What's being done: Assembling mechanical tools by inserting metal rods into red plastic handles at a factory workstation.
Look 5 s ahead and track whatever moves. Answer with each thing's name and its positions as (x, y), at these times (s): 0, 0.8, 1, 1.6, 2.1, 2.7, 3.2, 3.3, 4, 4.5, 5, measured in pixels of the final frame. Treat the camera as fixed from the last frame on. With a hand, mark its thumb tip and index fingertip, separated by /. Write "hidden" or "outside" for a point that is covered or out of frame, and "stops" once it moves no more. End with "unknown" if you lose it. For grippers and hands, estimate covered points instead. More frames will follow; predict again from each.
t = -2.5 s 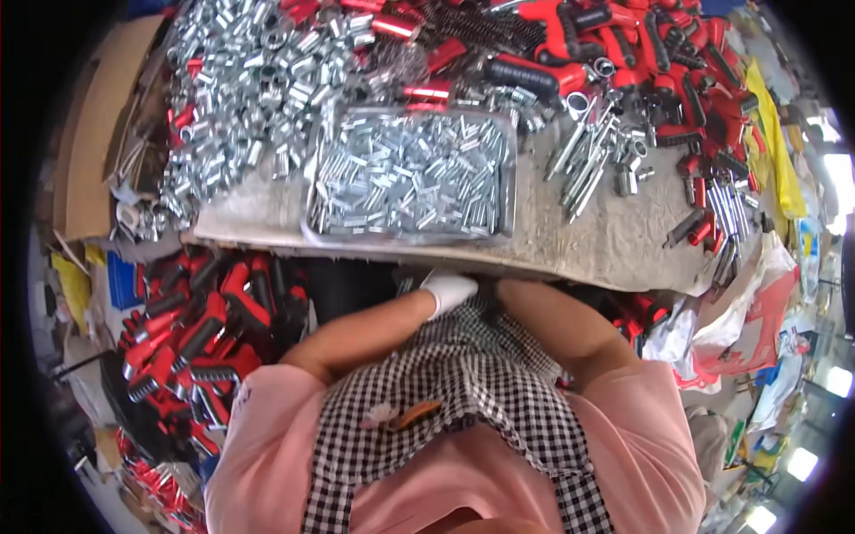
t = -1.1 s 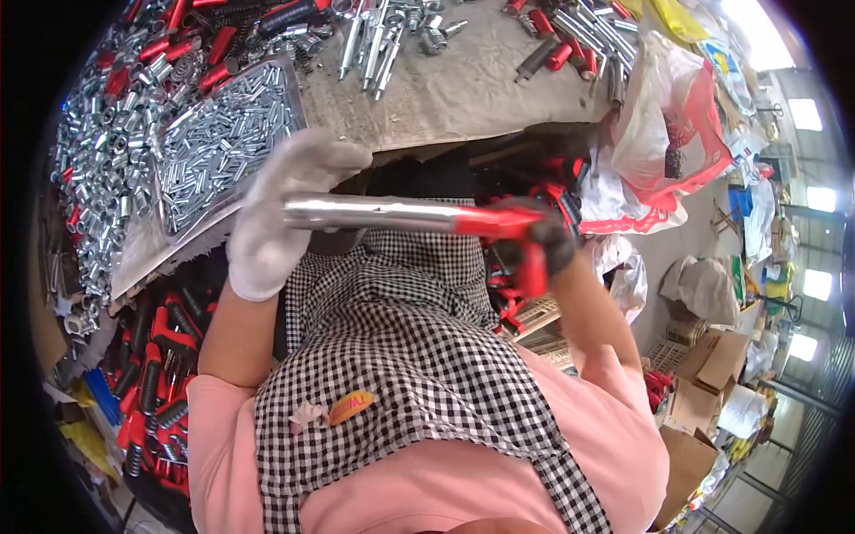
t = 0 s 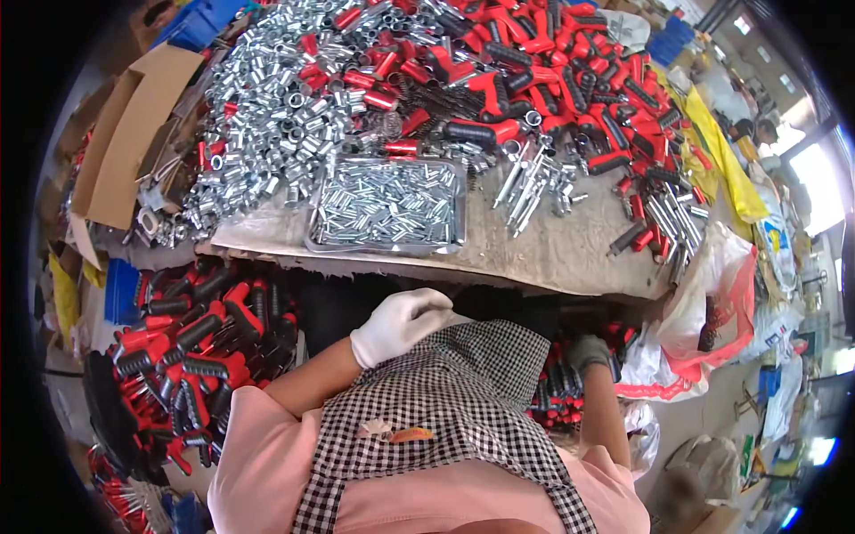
short steel rod: hidden (520, 216) (475, 269) (532, 231) (483, 216) (492, 212) (458, 288) (456, 304) (506, 273) (514, 292) (508, 302)
slotted steel inner sleeve: hidden hidden hidden hidden hidden (374, 84) (439, 272) (442, 287) (484, 237) (470, 274) (468, 285)
left hand: (437, 318)/(447, 311) (436, 294)/(444, 284) (440, 281)/(450, 272) (448, 205)/(455, 193) (450, 75)/(454, 68) (360, 96)/(373, 90) (444, 289)/(437, 250) (452, 318)/(457, 290) (418, 179)/(395, 156) (416, 246)/(423, 230) (466, 302)/(471, 284)
right hand: (560, 337)/(567, 332) (521, 216)/(512, 208) (491, 244)/(467, 252) (526, 237)/(515, 221) (479, 241)/(486, 215) (490, 232)/(488, 211) (444, 305)/(446, 264) (445, 345)/(464, 241) (502, 287)/(496, 263) (507, 302)/(498, 280) (497, 317)/(489, 278)

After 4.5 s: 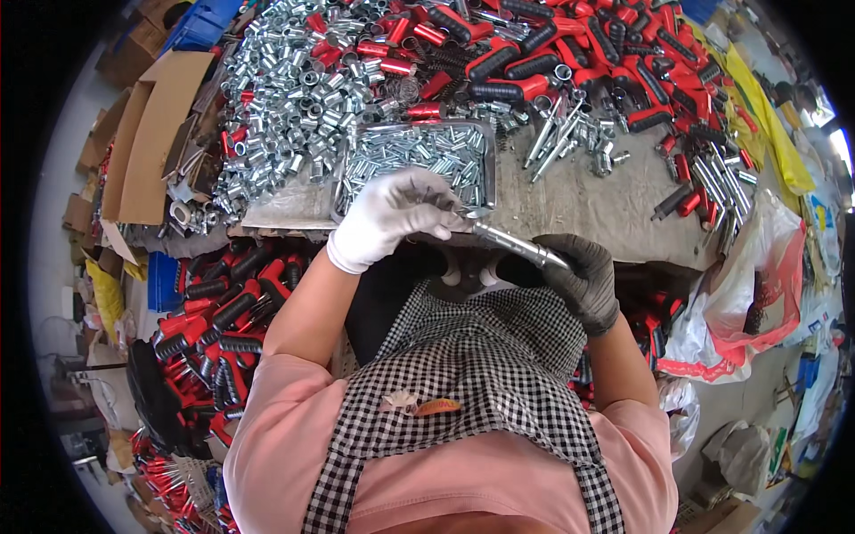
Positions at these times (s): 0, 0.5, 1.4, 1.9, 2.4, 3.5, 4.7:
slotted steel inner sleeve: (505, 240) (504, 252) (604, 185) (612, 182) (593, 166) (539, 122) hidden
steel barrel tube: hidden hidden hidden hidden (501, 47) (512, 67) (469, 288)
left hand: (443, 211)/(452, 195) (500, 270)/(507, 250) (639, 118)/(620, 104) (616, 129)/(607, 109) (522, 66)/(520, 55) (526, 92)/(528, 88) (449, 262)/(451, 277)
right hand: (544, 271)/(535, 247) (534, 286)/(526, 244) (601, 212)/(604, 202) (607, 204)/(608, 194) (596, 191)/(595, 181) (552, 145)/(541, 135) (474, 323)/(481, 249)

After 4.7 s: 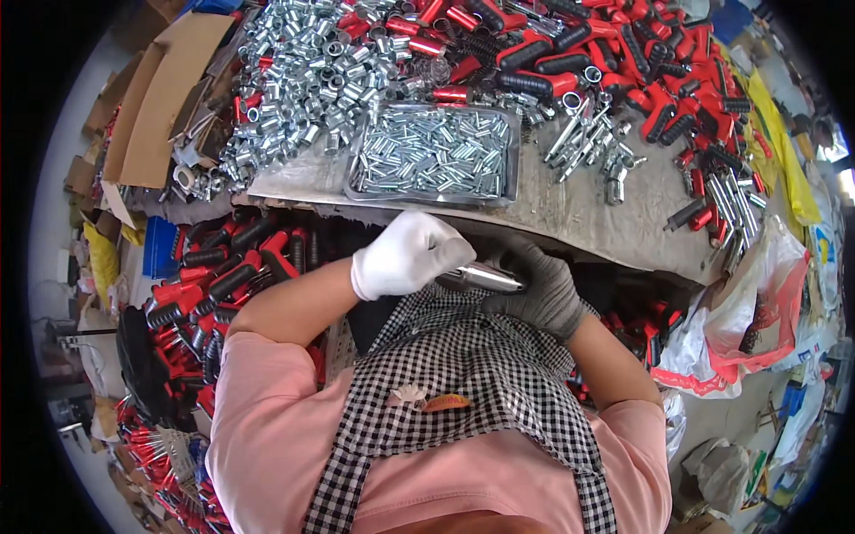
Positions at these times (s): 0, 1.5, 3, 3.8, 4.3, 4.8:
steel barrel tube: (484, 276) (511, 238) hidden (539, 224) (571, 215) (563, 228)
left hand: (467, 248)/(465, 264) (443, 145)/(452, 135) (481, 297)/(482, 279) (539, 195)/(556, 166) (463, 60)/(467, 56) (474, 43)/(475, 33)
right hand: (484, 313)/(498, 238) (512, 267)/(513, 237) (499, 298)/(510, 266) (542, 268)/(546, 230) (579, 263)/(565, 238) (571, 280)/(562, 239)

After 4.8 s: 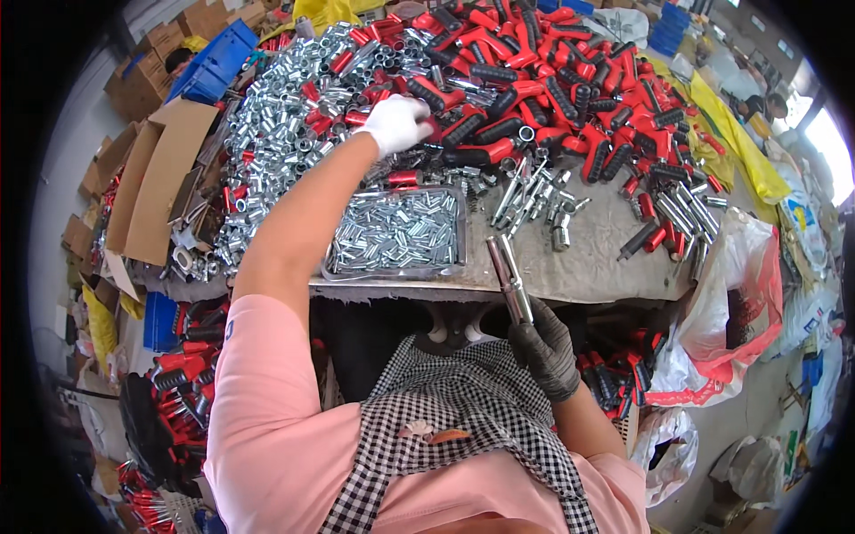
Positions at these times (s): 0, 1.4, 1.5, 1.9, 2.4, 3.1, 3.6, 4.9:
steel barrel tube: (510, 280) (455, 296) (452, 294) (435, 312) (432, 312) (434, 316) (437, 329) (444, 340)
red metal sleeve: hidden (410, 271) (420, 289) (392, 248) (390, 255) (411, 262) (405, 280) (419, 287)
left hand: (423, 127)/(424, 117) (397, 287)/(409, 243) (408, 300)/(419, 239) (374, 249)/(401, 215) (375, 258)/(402, 225) (402, 266)/(420, 234) (401, 283)/(424, 256) (420, 324)/(437, 257)
right hand: (522, 324)/(514, 291) (477, 343)/(460, 307) (471, 340)/(451, 309) (451, 348)/(438, 317) (457, 341)/(426, 328) (451, 318)/(416, 315) (460, 324)/(422, 339) (466, 329)/(437, 369)

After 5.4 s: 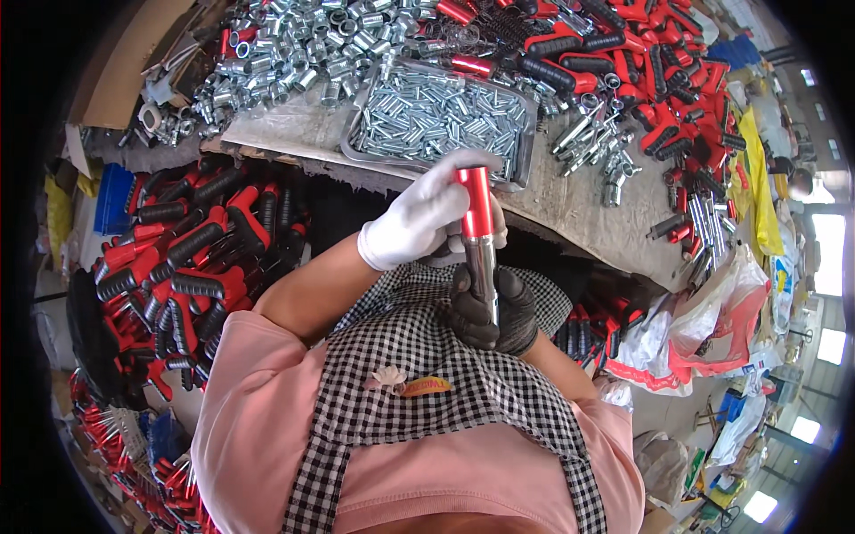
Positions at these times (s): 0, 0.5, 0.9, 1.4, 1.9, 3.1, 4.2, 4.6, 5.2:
steel barrel tube: (482, 274) (451, 285) (445, 286) hidden hidden hidden (391, 316) (399, 212) (394, 316)
red metal sleeve: (474, 203) (472, 224) (478, 221) (458, 204) (457, 212) (457, 210) (461, 317) (472, 255) (468, 321)
red and black pistol-grip handle: (558, 77) (558, 77) (558, 77) (558, 77) (558, 77) (584, 80) (552, 292) (523, 320) (569, 292)
left hand: (473, 211)/(499, 160) (485, 227)/(499, 199) (479, 255)/(488, 255) (474, 247)/(462, 236) (463, 251)/(451, 233) (465, 235)/(453, 212) (427, 352)/(421, 344) (441, 229)/(435, 224) (427, 360)/(419, 345)
right hand: (514, 266)/(461, 284) (448, 306)/(433, 287) (547, 113)/(566, 93) (532, 138)/(544, 113) (571, 134)/(579, 115) (576, 58)/(584, 56) (527, 326)/(503, 322) (514, 277)/(495, 279) (538, 331)/(509, 322)

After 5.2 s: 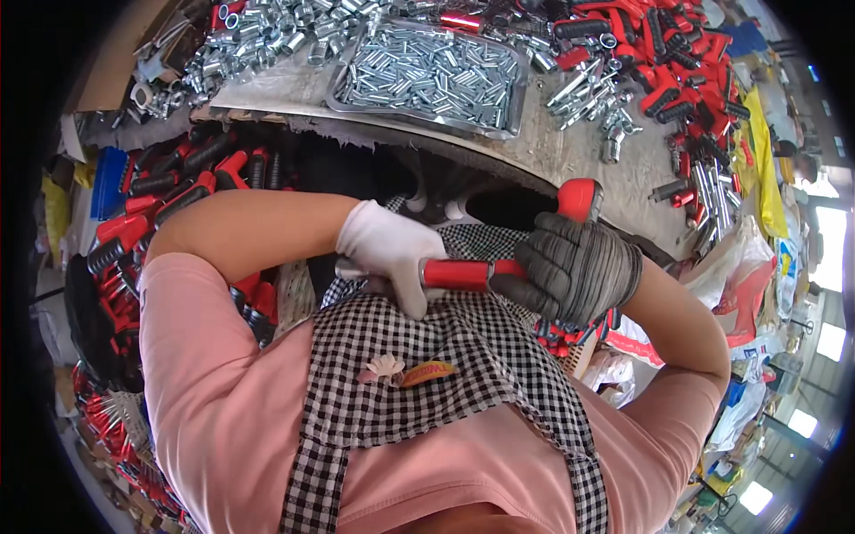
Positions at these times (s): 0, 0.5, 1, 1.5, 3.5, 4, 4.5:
steel barrel tube: (377, 270) (374, 169) (390, 117) (373, 272) (398, 233) (384, 181) (371, 73)
red metal sleeve: (456, 274) (462, 198) (469, 169) (450, 283) (459, 240) (449, 212) (384, 160)
red and black pistol-grip handle: (564, 238) (532, 235) (539, 255) (557, 241) (534, 245) (505, 248) (401, 234)
left hand: (412, 318)/(404, 301) (421, 187)/(417, 176) (436, 136)/(430, 131) (406, 318)/(397, 303) (420, 252)/(418, 239) (414, 201)/(411, 192) (356, 64)/(399, 69)
right hand: (532, 286)/(500, 273) (507, 235)/(497, 204) (551, 200)/(498, 200) (524, 295)/(489, 288) (511, 251)/(503, 221) (487, 266)/(475, 228) (413, 253)/(403, 196)

